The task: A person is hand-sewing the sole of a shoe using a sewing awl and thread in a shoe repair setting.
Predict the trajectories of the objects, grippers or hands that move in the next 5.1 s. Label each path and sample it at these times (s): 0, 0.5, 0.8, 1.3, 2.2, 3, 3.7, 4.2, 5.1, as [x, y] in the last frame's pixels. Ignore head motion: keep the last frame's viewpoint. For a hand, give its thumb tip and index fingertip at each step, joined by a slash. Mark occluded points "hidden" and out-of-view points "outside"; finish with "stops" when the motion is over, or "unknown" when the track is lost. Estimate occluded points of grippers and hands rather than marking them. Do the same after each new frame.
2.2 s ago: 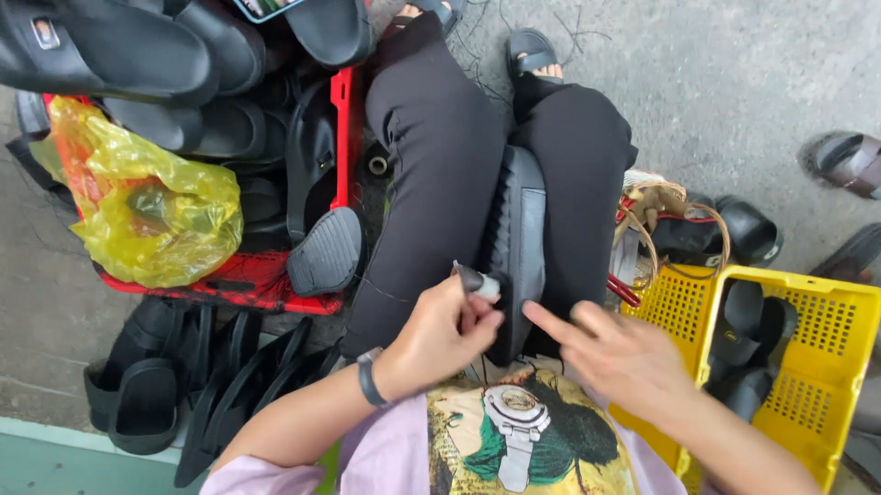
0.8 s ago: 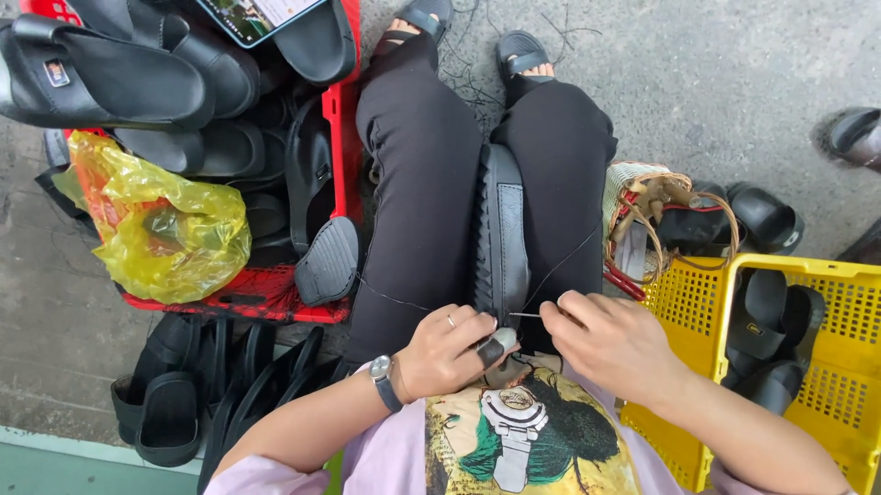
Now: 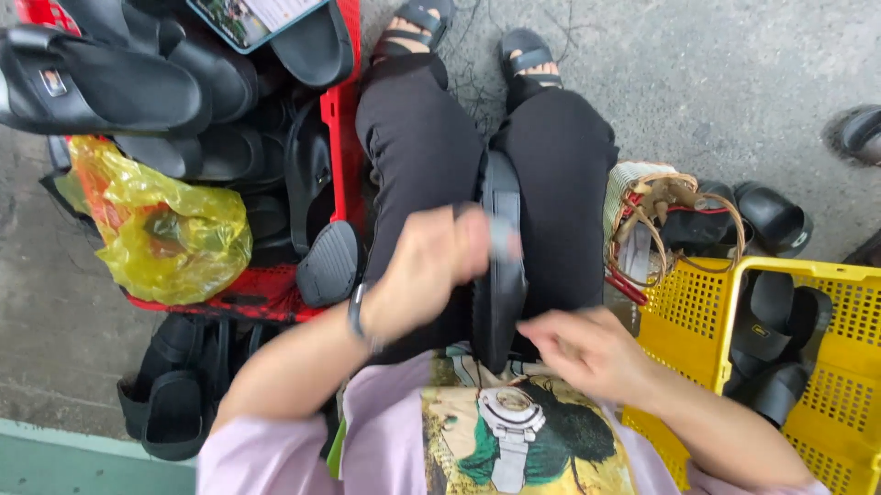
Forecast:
wooden-handled sewing awl: [550, 314] [552, 307] [541, 307] [525, 308] hidden [562, 312] [558, 306] [556, 303] [533, 306]
black sewing thread: [482, 279] [394, 250] hidden hidden [568, 304] [473, 214] [460, 195] [466, 200] [458, 205]
left hand: [480, 229]/[511, 254] [462, 302]/[459, 255] [501, 322]/[484, 264] [484, 321]/[481, 299] [507, 348]/[467, 330] [394, 185]/[347, 203] [503, 321]/[479, 271] [499, 332]/[467, 298] [486, 314]/[478, 296]
right hand: [537, 335]/[524, 331] [550, 316]/[516, 301] [538, 319]/[512, 300] [531, 323]/[515, 303] [818, 246]/[818, 233] [564, 326]/[526, 303] [531, 319]/[521, 304] [557, 321]/[523, 299] [531, 325]/[517, 301]

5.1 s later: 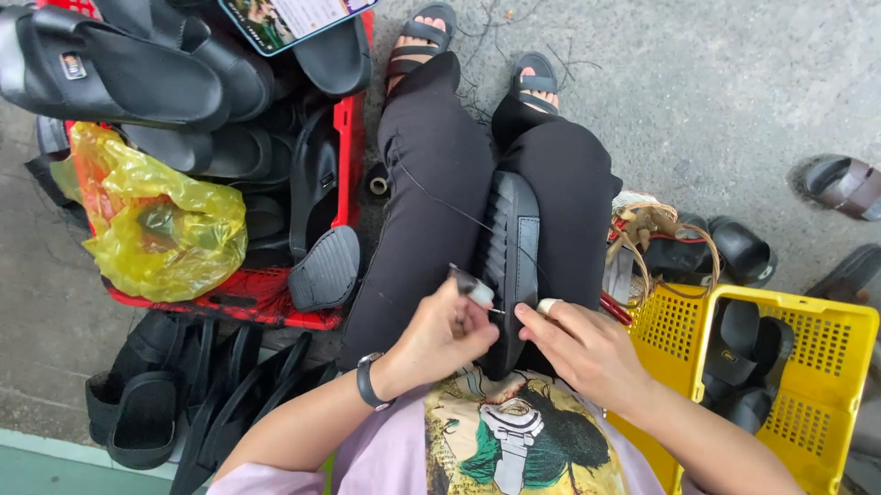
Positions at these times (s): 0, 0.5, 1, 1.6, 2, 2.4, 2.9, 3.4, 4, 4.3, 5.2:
black slide sandal with ridged sole: [509, 269] [510, 269] [503, 271] [515, 269] [509, 271] [511, 264] [508, 260] [511, 266] [498, 286] [498, 285] [504, 277]
wooden-handled sewing awl: [534, 316] [545, 333] [553, 335] [571, 311] [554, 309] [532, 307] [641, 305] [590, 301] [585, 316] [583, 324] [559, 312]
black sewing thread: [468, 217] [413, 301] [436, 292] [465, 280] [445, 283] [424, 286] [399, 290] [411, 290] [559, 321] [524, 318] hidden
left hand: [490, 322]/[483, 304] [511, 348]/[488, 354] [501, 339]/[482, 339] [442, 228]/[411, 210] [503, 322]/[493, 260] [490, 344]/[483, 330] [518, 324]/[496, 309] [536, 332]/[512, 332] [502, 363]/[472, 366] [492, 345]/[451, 322] [481, 301]/[473, 252]
right hand: [531, 334]/[521, 310] [569, 342]/[553, 329] [546, 358]/[544, 305] [569, 321]/[534, 301] [557, 317]/[527, 300] [530, 323]/[530, 299] [630, 321]/[569, 301] [587, 319]/[572, 302] [727, 309]/[704, 310] [580, 354]/[583, 328] [559, 321]/[523, 301]

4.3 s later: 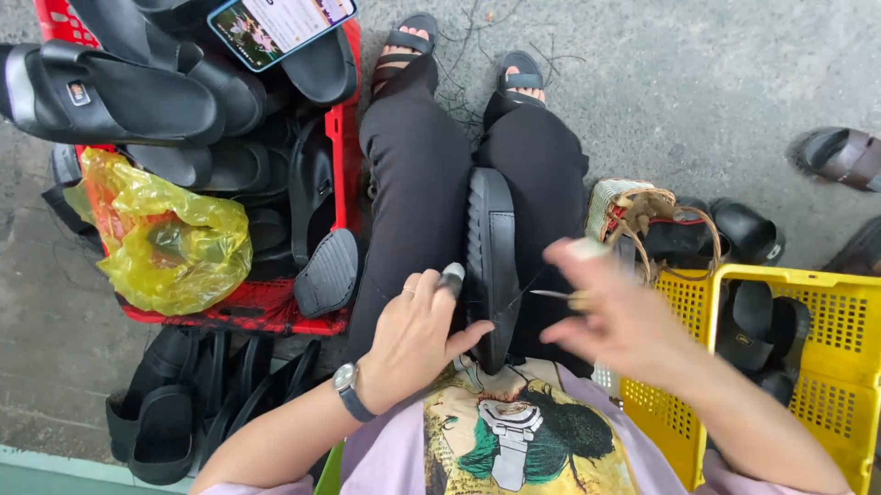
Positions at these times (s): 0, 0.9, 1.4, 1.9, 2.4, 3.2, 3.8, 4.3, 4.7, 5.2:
black slide sandal with ridged sole: [491, 269] [492, 257] [498, 254] [496, 254] [513, 263] [485, 279] [505, 262] [505, 261] [502, 264] [514, 243]
wooden-handled sewing awl: [573, 298] [550, 291] hidden hidden hidden [530, 330] [596, 315] [539, 310] [545, 303] [552, 294]
black sewing thread: [515, 297] hidden hidden hidden hidden [521, 273] [406, 268] [403, 268] [546, 277] hidden
left hand: [489, 329]/[448, 308] [472, 282]/[460, 234] [494, 303]/[476, 232] [479, 344]/[462, 336] [508, 310]/[486, 312] [472, 339]/[451, 344] [515, 307]/[492, 310] [518, 320]/[472, 330] [478, 321]/[438, 317] [489, 163]/[508, 204]
right hand: [573, 330]/[572, 301] [551, 300]/[514, 281] [522, 300]/[510, 285] [525, 311]/[517, 288] [583, 325]/[545, 295] [537, 340]/[530, 333] [589, 326]/[592, 311] [557, 318]/[546, 306] [718, 272]/[702, 229] [542, 307]/[527, 300]

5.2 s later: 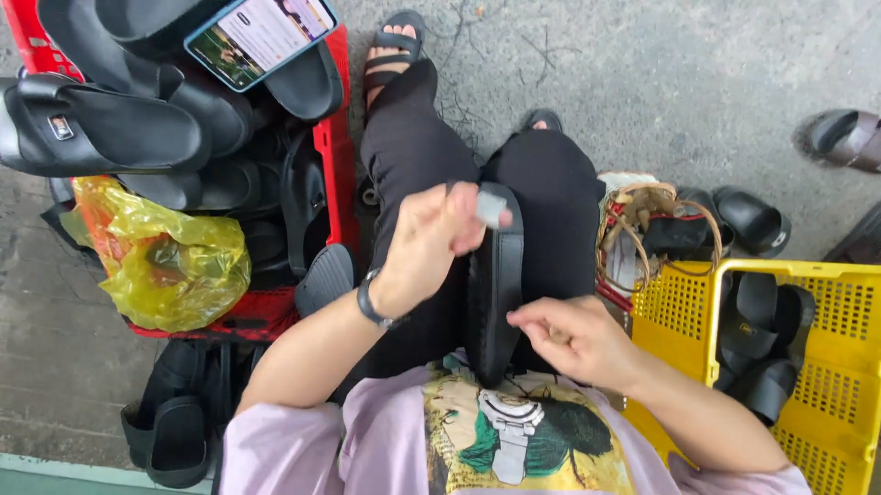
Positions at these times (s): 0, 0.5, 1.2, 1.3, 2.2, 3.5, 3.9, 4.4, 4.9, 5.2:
wooden-handled sewing awl: [541, 320] [547, 311] [519, 309] [517, 311] hidden hidden hidden [528, 295] [556, 305] [571, 311]
left hand: [465, 205]/[488, 241] [480, 321]/[466, 256] [470, 354]/[439, 354] [453, 353]/[476, 348] [494, 353]/[458, 330] [492, 314]/[475, 260] [477, 356]/[478, 340] [492, 322]/[466, 286] [479, 328]/[475, 296] [472, 312]/[469, 287]
right hand: [530, 334]/[516, 327] [551, 321]/[511, 300] [521, 324]/[518, 300] [520, 323]/[516, 301] [740, 259]/[744, 239] [532, 314]/[508, 295] [528, 309]/[504, 286] [539, 307]/[494, 290] [550, 316]/[522, 300] [577, 321]/[528, 301]

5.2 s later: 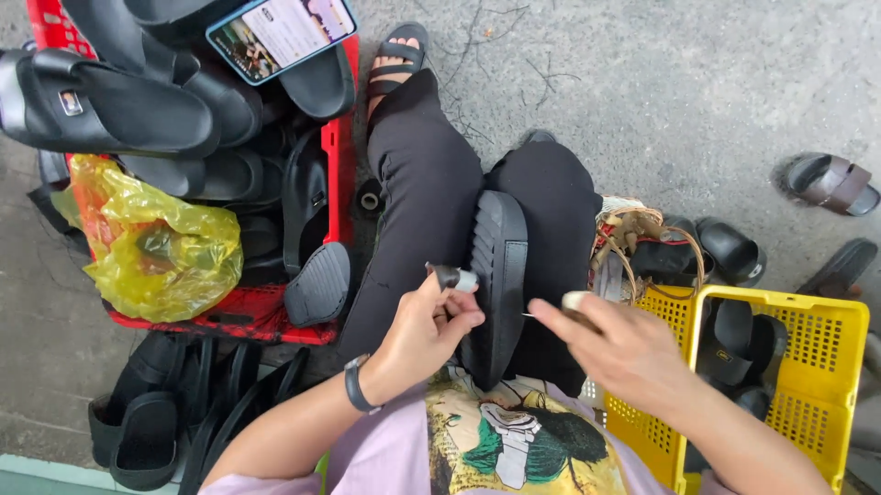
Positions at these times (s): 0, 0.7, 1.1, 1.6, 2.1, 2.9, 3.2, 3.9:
wooden-handled sewing awl: [573, 318] [545, 309] [510, 305] [546, 319] [583, 333] [542, 319] [808, 317] [569, 328]
black sewing thread: hidden hidden hidden [401, 295] [402, 295] [404, 290] [558, 309] [486, 256]
left hand: [477, 312]/[475, 288] [480, 318]/[471, 295] [476, 314]/[463, 289] [508, 322]/[486, 320] [505, 338]/[478, 340] [500, 328]/[477, 344] [486, 326]/[447, 320] [467, 169]/[489, 200]
right hand: [577, 329]/[532, 305] [549, 313]/[519, 300] [513, 316]/[513, 301] [614, 339]/[563, 309] [604, 328]/[581, 318] [554, 327]/[546, 316] [845, 291]/[806, 304] [535, 319]/[524, 308]

